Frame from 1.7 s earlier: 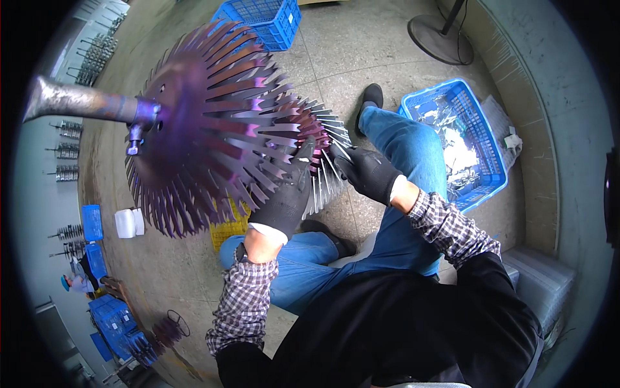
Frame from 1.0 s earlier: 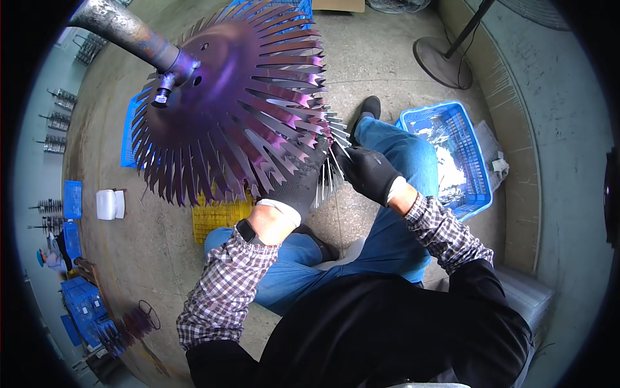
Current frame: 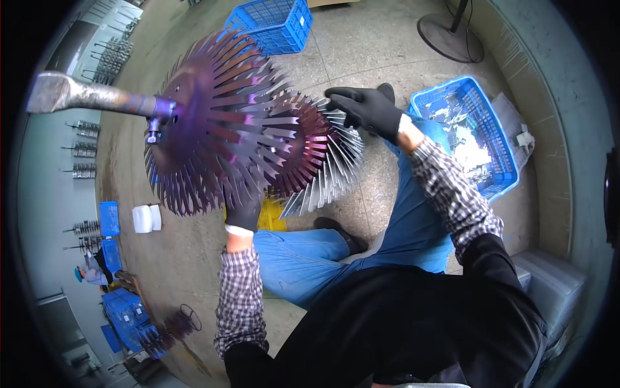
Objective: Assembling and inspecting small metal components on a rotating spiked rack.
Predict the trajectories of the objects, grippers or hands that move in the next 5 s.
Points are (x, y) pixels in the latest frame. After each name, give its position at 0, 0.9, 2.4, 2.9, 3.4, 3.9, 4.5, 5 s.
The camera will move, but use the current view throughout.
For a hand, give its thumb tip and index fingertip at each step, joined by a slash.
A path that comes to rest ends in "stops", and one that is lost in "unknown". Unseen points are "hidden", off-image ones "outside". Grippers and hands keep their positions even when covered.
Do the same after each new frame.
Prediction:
purple spiked rack: (242, 131) (229, 144) (244, 156) (261, 128) (244, 130) (247, 137) stops
notched silver metal plate: hidden hidden hidden hidden (482, 137) (391, 213) (386, 196) (355, 168)
left hand: (251, 174)/(250, 156) (237, 152)/(236, 139) (262, 197)/(250, 185) (274, 162)/(267, 148) (240, 192)/(239, 179) (361, 219)/(364, 203) (392, 213)/(387, 203) (300, 195)/(297, 172)
right hand: (336, 104)/(330, 99) (318, 119)/(317, 125) (450, 158)/(457, 154) (472, 155)/(471, 164) (492, 145)/(492, 137) (411, 212)/(403, 188) (388, 213)/(389, 192) (360, 176)/(362, 179)

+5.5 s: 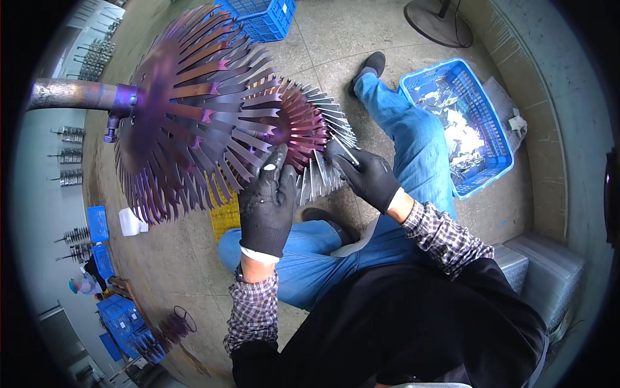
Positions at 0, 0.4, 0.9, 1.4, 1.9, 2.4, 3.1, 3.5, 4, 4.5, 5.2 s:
purple spiked rack: (223, 118) (218, 119) (226, 111) (233, 102) (231, 106) (234, 128) (241, 120) (230, 127) (210, 129) (210, 129) (223, 119)
notched silver metal plate: hidden hidden hidden hidden hidden hidden hidden (468, 130) (367, 176) (392, 160) (345, 140)
left hand: (288, 176)/(291, 152) (285, 164)/(283, 145) (300, 134)/(290, 126) (297, 140)/(291, 131) (290, 142)/(282, 137) (286, 146)/(268, 153) (286, 153)/(270, 164) (278, 146)/(271, 146) (360, 180)/(359, 173) (387, 168)/(381, 156) (294, 160)/(298, 141)
right hand: (342, 164)/(347, 163) (338, 164)/(347, 163) (339, 164)/(345, 161) (342, 163)/(345, 159) (341, 162)/(343, 155) (392, 143)/(381, 122) (449, 148)/(454, 149) (476, 136)/(472, 135) (379, 194)/(371, 186) (384, 182)/(377, 154) (349, 146)/(354, 150)

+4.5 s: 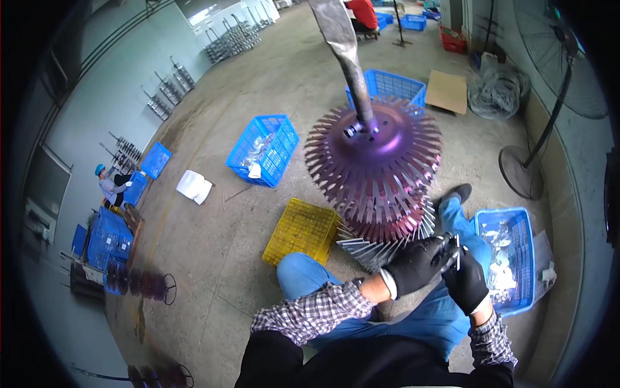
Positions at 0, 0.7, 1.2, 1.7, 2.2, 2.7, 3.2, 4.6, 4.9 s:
purple spiked rack: (376, 175) (376, 172) (372, 174) (360, 169) (355, 166) (360, 172) (357, 183) (371, 172) (371, 172)
notched silver metal plate: (456, 252) (423, 234) (420, 235) (419, 232) (420, 232) hidden hidden hidden hidden
notched silver metal plate: hidden hidden hidden hidden hidden hidden (505, 273) (442, 235) (444, 282)
left hand: (453, 255)/(450, 247) (392, 228)/(400, 216) (386, 229)/(393, 219) (396, 208)/(395, 198) (403, 209)/(396, 202) (395, 214)/(390, 209) (372, 211)/(370, 210) (412, 240)/(415, 238) (414, 267)/(419, 272)
right hand: (444, 267)/(448, 246) (426, 238)/(425, 243) (419, 241)/(420, 242) (416, 241)/(418, 233) (418, 241)/(419, 226) (426, 246)/(426, 223) (501, 279)/(509, 273) (469, 250)/(461, 250) (455, 274)/(450, 260)

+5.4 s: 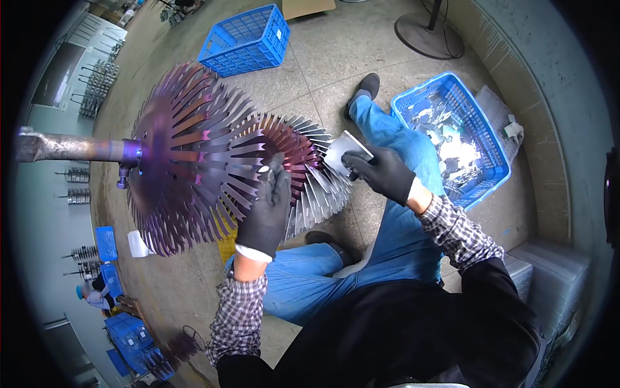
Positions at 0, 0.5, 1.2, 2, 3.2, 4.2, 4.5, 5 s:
notched silver metal plate: (346, 154) (334, 163) (332, 162) (326, 160) hidden hidden hidden hidden
notched silver metal plate: hidden hidden hidden hidden (448, 157) (336, 175) (355, 135) (332, 154)
left hand: (291, 179)/(291, 161) (288, 176)/(288, 156) (292, 160)/(273, 132) (303, 147)/(281, 119) (276, 168)/(265, 139) (314, 194)/(314, 177) (290, 173)/(290, 152) (286, 173)/(289, 152)
right hand: (353, 163)/(356, 165) (337, 174)/(347, 173) (336, 174)/(341, 171) (336, 170)/(340, 166) (455, 166)/(457, 160) (354, 177)/(354, 183) (363, 152)/(364, 148) (340, 165)/(341, 157)

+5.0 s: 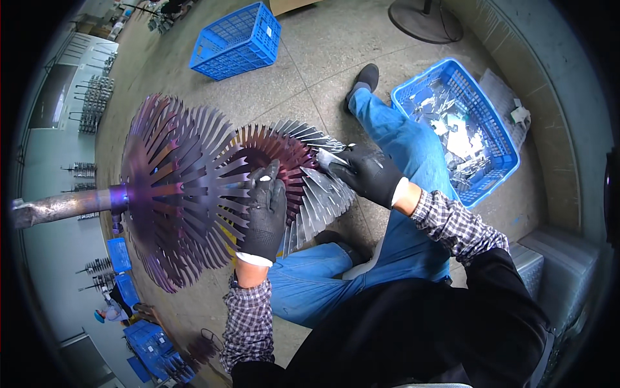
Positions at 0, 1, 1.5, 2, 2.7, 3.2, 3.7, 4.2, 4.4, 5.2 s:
purple spiked rack: (213, 189) (214, 177) (213, 171) (217, 182) (220, 190) (219, 189) (224, 190) (212, 187) (212, 187) (214, 192)
notched silver metal plate: hidden hidden hidden hidden hidden (458, 146) (448, 111) (336, 162) (353, 191) (327, 151)
left hand: (282, 186)/(283, 164) (288, 156)/(263, 133) (296, 154)/(271, 130) (281, 175)/(266, 151) (260, 188)/(250, 167) (262, 185)/(254, 164) (298, 176)/(299, 154) (320, 174)/(318, 159) (337, 198)/(340, 187) (283, 216)/(286, 204)
right hand: (339, 170)/(340, 161) (332, 169)/(327, 160) (330, 169)/(329, 160) (378, 135)/(365, 118) (455, 180)/(453, 166) (468, 163)/(472, 163) (465, 125)/(459, 136) (358, 176)/(362, 186) (368, 185)/(376, 195) (334, 157)/(335, 156)

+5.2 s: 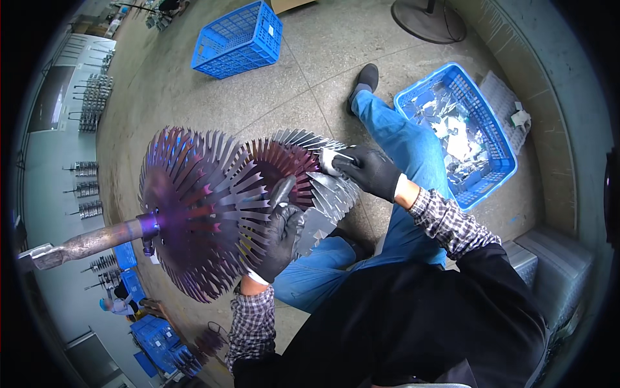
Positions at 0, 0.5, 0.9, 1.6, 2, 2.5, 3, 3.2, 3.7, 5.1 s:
notched silver metal plate: (334, 160) (331, 164) (328, 165) (326, 167) (320, 189) (315, 182) (331, 152) (327, 156) stops
left hand: (294, 221)/(297, 210) (300, 219)/(301, 214) (308, 207)/(304, 210) (316, 197)/(314, 197) (292, 189)/(283, 178) (285, 180)/(281, 163) (293, 190)/(289, 168) (291, 192)/(287, 168) (293, 193)/(289, 168) (300, 199)/(294, 177)
right hand: (341, 166)/(341, 164) (338, 172)/(331, 161) (337, 174)/(325, 161) (337, 173)/(317, 158) (357, 171)/(330, 143) (344, 181)/(301, 171) (339, 153)/(347, 159) (335, 160)/(343, 162) (337, 164)/(339, 161) (334, 163)/(323, 155)

